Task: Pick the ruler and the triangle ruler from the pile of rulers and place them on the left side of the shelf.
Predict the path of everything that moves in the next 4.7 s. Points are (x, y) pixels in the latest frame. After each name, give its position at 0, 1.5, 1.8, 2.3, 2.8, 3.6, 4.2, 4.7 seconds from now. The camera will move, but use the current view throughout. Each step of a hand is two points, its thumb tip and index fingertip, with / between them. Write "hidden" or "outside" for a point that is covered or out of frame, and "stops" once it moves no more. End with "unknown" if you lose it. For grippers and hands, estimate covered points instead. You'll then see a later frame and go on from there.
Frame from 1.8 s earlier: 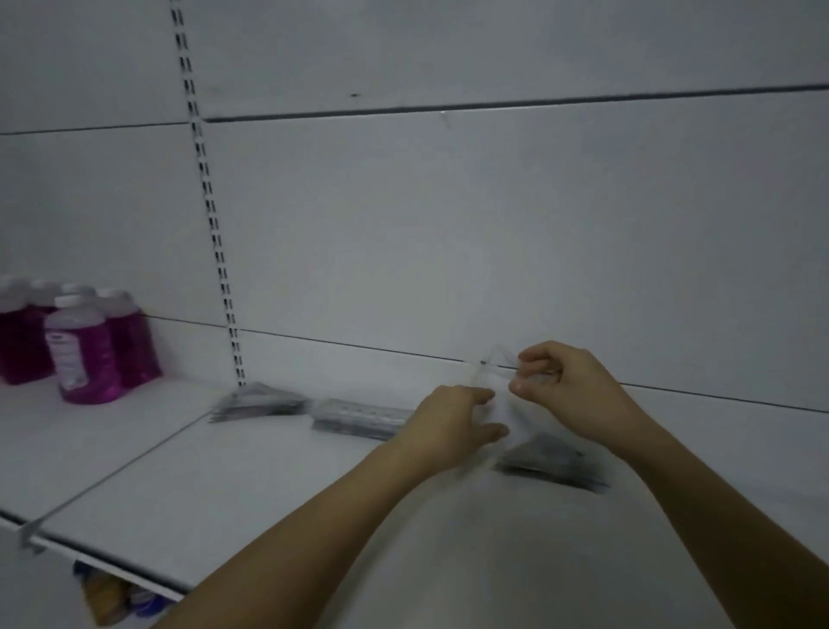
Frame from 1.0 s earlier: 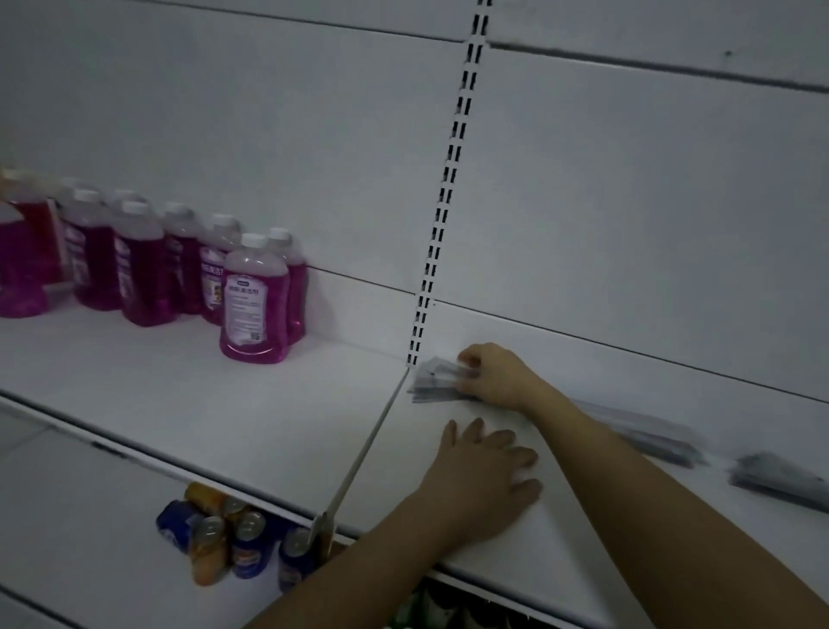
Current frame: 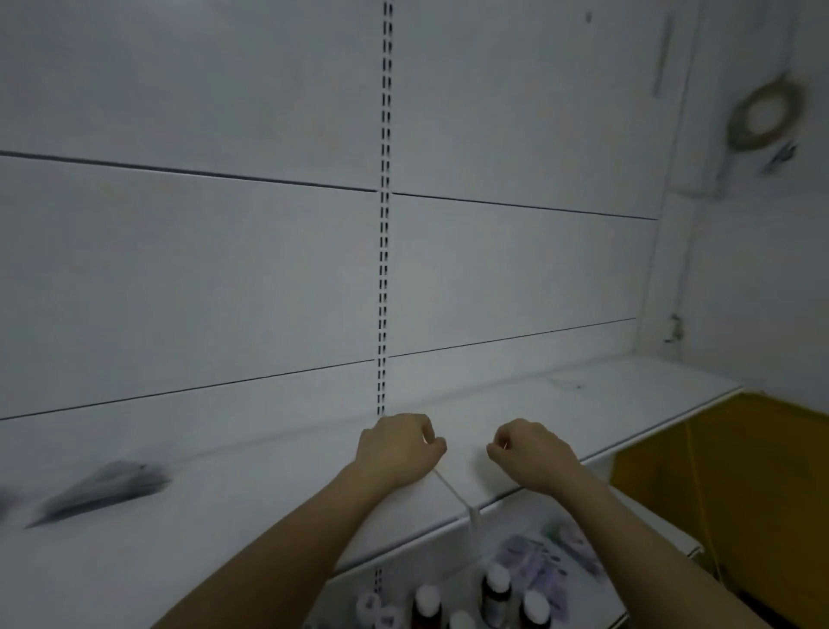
clear triangle ruler: (567, 384) (588, 368) (546, 380) (303, 486) (95, 478) hidden hidden hidden
left hand: (444, 440)/(434, 442) (543, 377)/(543, 380) (499, 375)/(490, 381) (229, 492)/(228, 484) outside outside outside outside
right hand: (492, 446)/(508, 463) (550, 373)/(547, 379) (502, 390)/(486, 389) (281, 495)/(275, 455) (127, 477)/(147, 461) outside outside outside

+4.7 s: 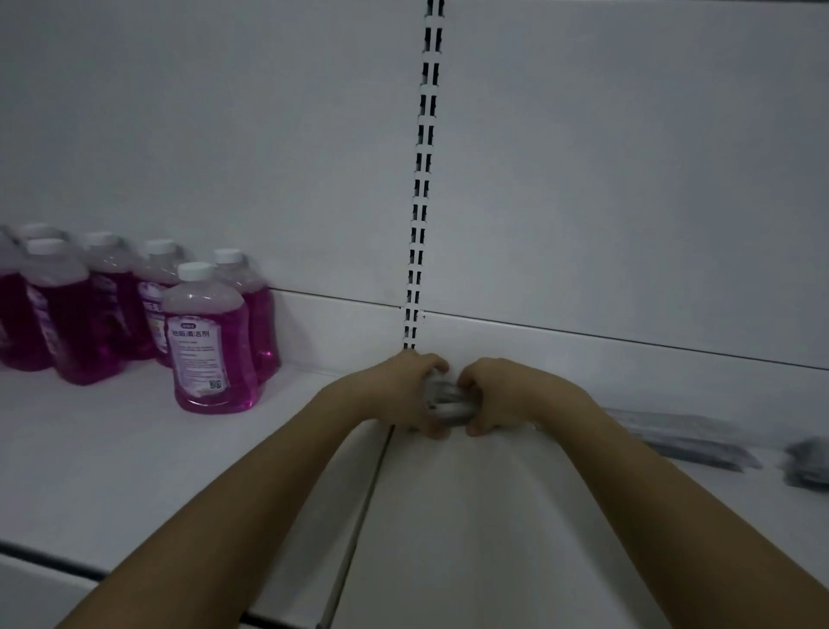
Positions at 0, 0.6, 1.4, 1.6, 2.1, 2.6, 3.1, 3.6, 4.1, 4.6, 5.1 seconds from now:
stack of clear triangle rulers: (451, 402) (455, 416) (463, 416) (464, 415) (456, 410) (461, 413) (457, 412) (450, 408) (448, 408) (480, 416) (480, 416)
stack of clear straight rulers: (661, 438) (661, 438) (661, 438) (661, 438) (661, 438) (661, 438) (661, 438) (661, 438) (661, 438) (661, 438) (640, 433)
left hand: (446, 434)/(448, 366) (442, 437)/(448, 401) (448, 430)/(459, 391) (457, 434)/(459, 373) (429, 427)/(428, 374) (439, 418)/(423, 409) (414, 419)/(414, 422) (420, 418)/(424, 383) (427, 422)/(416, 383) (552, 403)/(537, 338) (616, 461)/(593, 428)
right hand: (466, 431)/(460, 390) (479, 435)/(469, 407) (500, 433)/(486, 409) (495, 423)/(486, 399) (514, 424)/(484, 399) (521, 415)/(505, 396) (513, 413)/(499, 403) (491, 428)/(487, 402) (490, 426)/(482, 398) (617, 395)/(607, 363) (674, 469)/(652, 426)

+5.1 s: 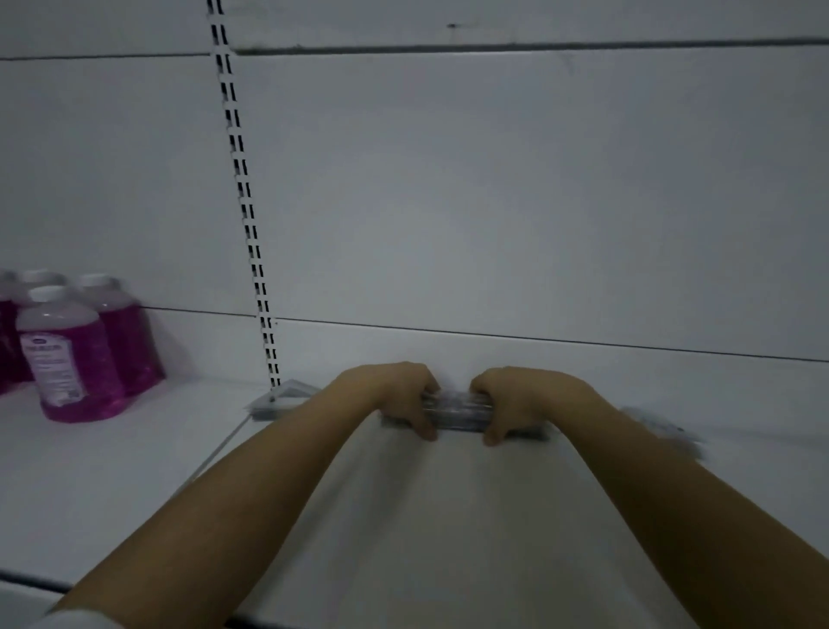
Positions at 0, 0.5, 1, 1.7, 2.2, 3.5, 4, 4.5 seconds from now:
left hand: (436, 439)/(431, 413) (434, 435)/(438, 403) (433, 438)/(427, 421) (400, 348)/(415, 359) (393, 364)/(407, 380) (408, 437)/(410, 414) (409, 436)/(411, 413) (411, 436)/(420, 399)
right hand: (485, 442)/(479, 407) (483, 436)/(475, 399) (488, 443)/(489, 421) (554, 357)/(538, 375) (545, 392)/(539, 412) (529, 442)/(509, 418) (527, 442)/(508, 418) (519, 446)/(501, 408)

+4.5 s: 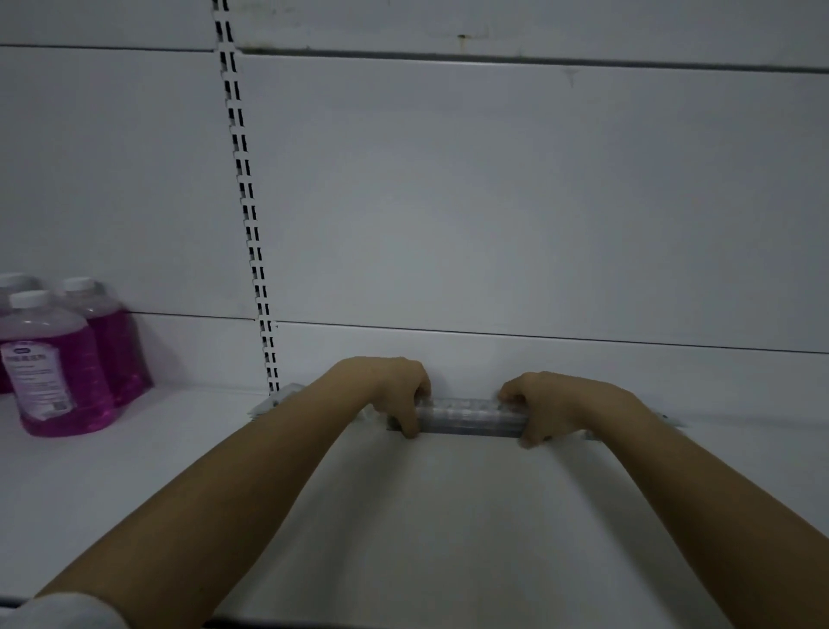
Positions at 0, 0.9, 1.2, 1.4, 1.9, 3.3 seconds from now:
left hand: (419, 435)/(423, 398) (645, 454)/(600, 414) (622, 442)/(604, 434) (634, 449)/(606, 428) (629, 439)/(611, 410) (626, 438)/(610, 403)
right hand: (522, 438)/(502, 404) (658, 458)/(645, 407) (650, 449)/(638, 415) (653, 450)/(643, 417) (668, 449)/(647, 410) (680, 447)/(663, 418)

